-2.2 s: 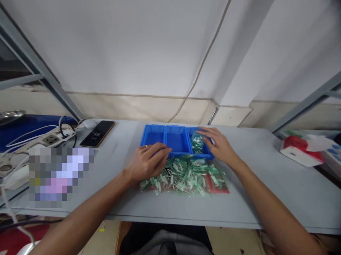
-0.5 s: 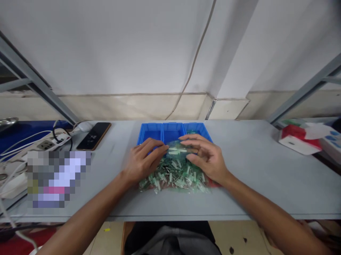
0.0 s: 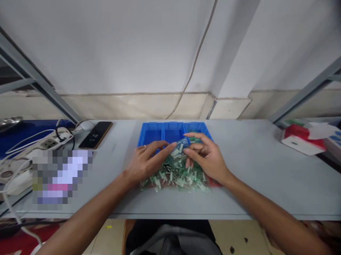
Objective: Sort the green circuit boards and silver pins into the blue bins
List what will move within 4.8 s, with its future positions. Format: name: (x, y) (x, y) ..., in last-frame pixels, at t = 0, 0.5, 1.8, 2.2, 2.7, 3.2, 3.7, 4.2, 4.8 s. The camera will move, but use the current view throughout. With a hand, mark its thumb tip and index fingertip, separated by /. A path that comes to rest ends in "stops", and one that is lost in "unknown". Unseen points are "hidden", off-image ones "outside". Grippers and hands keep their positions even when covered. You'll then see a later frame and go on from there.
small bag of green circuit boards: (180, 148) (177, 155) (192, 137) stops
small bag of green circuit boards: hidden hidden hidden hidden (173, 162) (178, 157) (178, 160) (172, 151) (177, 151)
left hand: (162, 151)/(173, 145) (168, 155)/(171, 151) (162, 151)/(168, 147) (161, 150)/(167, 147) (162, 150)/(168, 147) (166, 153)/(173, 149) (165, 155)/(171, 154) (165, 155)/(166, 157) (166, 154)/(173, 144)
right hand: (186, 149)/(184, 138) (188, 153)/(181, 149) (192, 143)/(188, 135) (181, 171)/(170, 159) (182, 163)/(172, 161) (185, 150)/(180, 145) (183, 155)/(176, 144) (184, 161)/(172, 157) (186, 152)/(183, 135)

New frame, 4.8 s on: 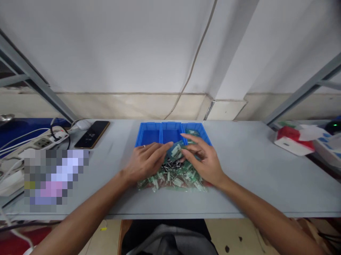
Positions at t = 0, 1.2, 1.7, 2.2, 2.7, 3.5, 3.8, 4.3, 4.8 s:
small bag of green circuit boards: (175, 151) (195, 137) (193, 138) (193, 137) (193, 137) (193, 137) (193, 137) (193, 137) hidden
small bag of green circuit boards: hidden (177, 180) (177, 180) (177, 180) (177, 179) (178, 174) (185, 152) (171, 150) (195, 138)
left hand: (164, 154)/(171, 144) (164, 154)/(170, 149) (164, 154)/(169, 149) (159, 149)/(164, 144) (159, 149)/(164, 144) (160, 150)/(165, 146) (160, 152)/(176, 145) (162, 152)/(170, 142) (160, 152)/(170, 143)
right hand: (184, 152)/(181, 136) (202, 130)/(199, 130) (200, 136)/(193, 134) (184, 160)/(178, 154) (176, 172)/(168, 169) (177, 173)/(169, 170) (188, 147)/(183, 142) (181, 155)/(175, 148) (206, 134)/(193, 131)

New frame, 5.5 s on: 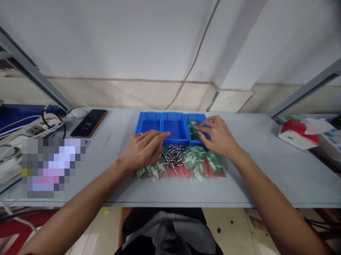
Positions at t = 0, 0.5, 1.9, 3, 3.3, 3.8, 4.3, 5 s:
small bag of green circuit boards: (156, 170) (158, 169) (178, 143) (198, 129) (196, 131) (198, 127) stops
small bag of green circuit boards: hidden hidden hidden (192, 158) (192, 158) (190, 160) (190, 146) (179, 145)
left hand: (160, 143)/(169, 135) (170, 156)/(167, 151) (167, 144)/(173, 138) (158, 144)/(167, 138) (158, 144)/(167, 139) (158, 143)/(167, 139) (164, 149)/(178, 144) (161, 143)/(170, 137)
right hand: (198, 134)/(193, 130) (195, 133)/(190, 124) (187, 148)/(184, 137) (206, 123)/(200, 120) (201, 128)/(198, 126) (191, 167)/(182, 151) (193, 138)/(189, 133) (189, 152)/(183, 142)

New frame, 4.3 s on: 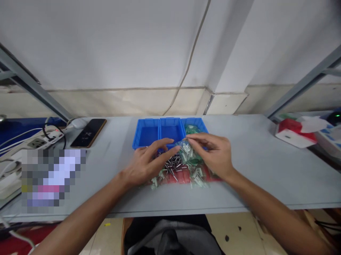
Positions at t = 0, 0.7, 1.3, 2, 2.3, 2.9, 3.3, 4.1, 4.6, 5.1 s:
small bag of green circuit boards: (186, 150) (175, 150) (183, 150) (191, 133) (195, 130) (192, 131) stops
small bag of green circuit boards: (156, 181) (156, 181) (156, 181) (156, 181) (156, 181) (156, 181) (154, 178) (172, 150) (168, 146) (168, 145)
left hand: (162, 155)/(175, 148) (159, 149)/(167, 142) (163, 153)/(175, 145) (165, 159)/(168, 162) (167, 158)/(164, 163) (156, 148)/(155, 153) (154, 147)/(153, 153) (162, 149)/(165, 146) (159, 149)/(166, 146) (165, 153)/(156, 162)
right hand: (190, 142)/(186, 137) (187, 155)/(179, 146) (188, 146)/(184, 137) (194, 136)/(193, 122) (201, 124)/(197, 119) (191, 136)/(189, 134) (167, 192)/(162, 190) (179, 155)/(177, 158) (183, 154)/(176, 155) (184, 151)/(177, 143)

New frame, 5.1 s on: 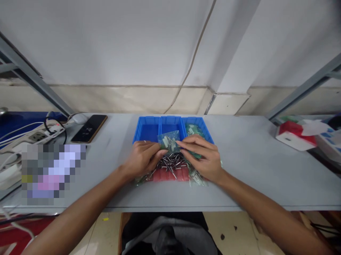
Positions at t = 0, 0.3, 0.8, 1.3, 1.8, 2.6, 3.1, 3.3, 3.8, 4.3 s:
small bag of green circuit boards: (169, 142) (172, 148) (176, 148) (186, 134) (194, 131) stops
small bag of green circuit boards: (142, 178) (142, 178) (142, 178) (142, 178) (142, 178) (143, 177) (166, 143) (174, 131) (172, 146) (170, 145)
left hand: (165, 151)/(156, 159) (165, 155)/(158, 163) (160, 149)/(172, 139) (164, 151)/(168, 144) (162, 148)/(166, 145) (153, 140)/(157, 137) (153, 138)/(158, 128) (162, 144)/(168, 133) (163, 147)/(166, 145) (160, 145)/(165, 143)
right hand: (184, 150)/(178, 142) (186, 150)/(181, 147) (185, 147)/(182, 136) (194, 135)/(192, 129) (193, 132)/(191, 127) (157, 214)/(148, 185) (183, 158)/(176, 145) (188, 144)/(183, 133) (180, 150)/(177, 146) (183, 149)/(179, 144)

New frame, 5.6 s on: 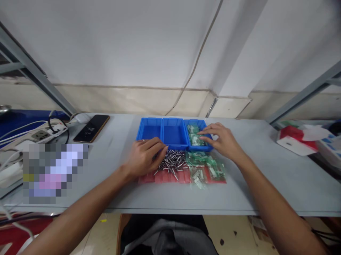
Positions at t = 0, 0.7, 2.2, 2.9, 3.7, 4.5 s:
small bag of green circuit boards: (196, 159) (196, 159) (188, 148) (173, 163) (176, 150) (196, 134)
left hand: (166, 149)/(165, 151) (166, 148)/(165, 151) (163, 149)/(173, 142) (168, 152)/(175, 141) (164, 149)/(168, 149) (161, 146)/(167, 142)
right hand: (200, 137)/(197, 133) (200, 138)/(198, 140) (197, 146)/(192, 140) (186, 159)/(180, 155) (184, 162)/(177, 158) (205, 134)/(195, 130)

